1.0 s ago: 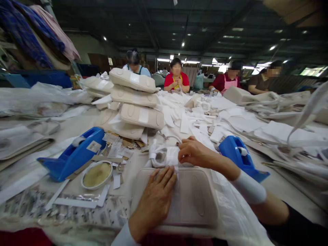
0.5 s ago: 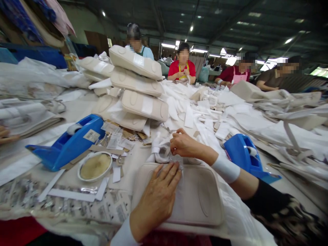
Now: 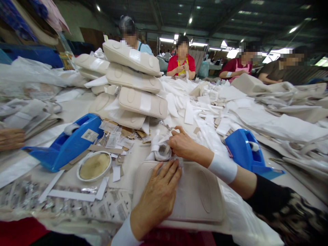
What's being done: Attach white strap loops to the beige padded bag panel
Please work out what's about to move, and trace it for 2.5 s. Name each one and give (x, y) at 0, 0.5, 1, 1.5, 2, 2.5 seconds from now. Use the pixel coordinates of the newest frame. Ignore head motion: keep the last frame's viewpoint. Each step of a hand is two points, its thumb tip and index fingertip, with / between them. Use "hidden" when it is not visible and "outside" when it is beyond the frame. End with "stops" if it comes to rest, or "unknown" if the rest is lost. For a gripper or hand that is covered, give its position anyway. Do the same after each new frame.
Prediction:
left hand: (175, 187)/(184, 169) (171, 186)/(186, 170) (169, 189)/(185, 172) (150, 168)/(146, 149) (151, 169)/(147, 152) (150, 169)/(146, 152)
right hand: (174, 146)/(171, 146) (172, 143)/(172, 134) (206, 152)/(209, 142) (206, 169)/(202, 157) stops

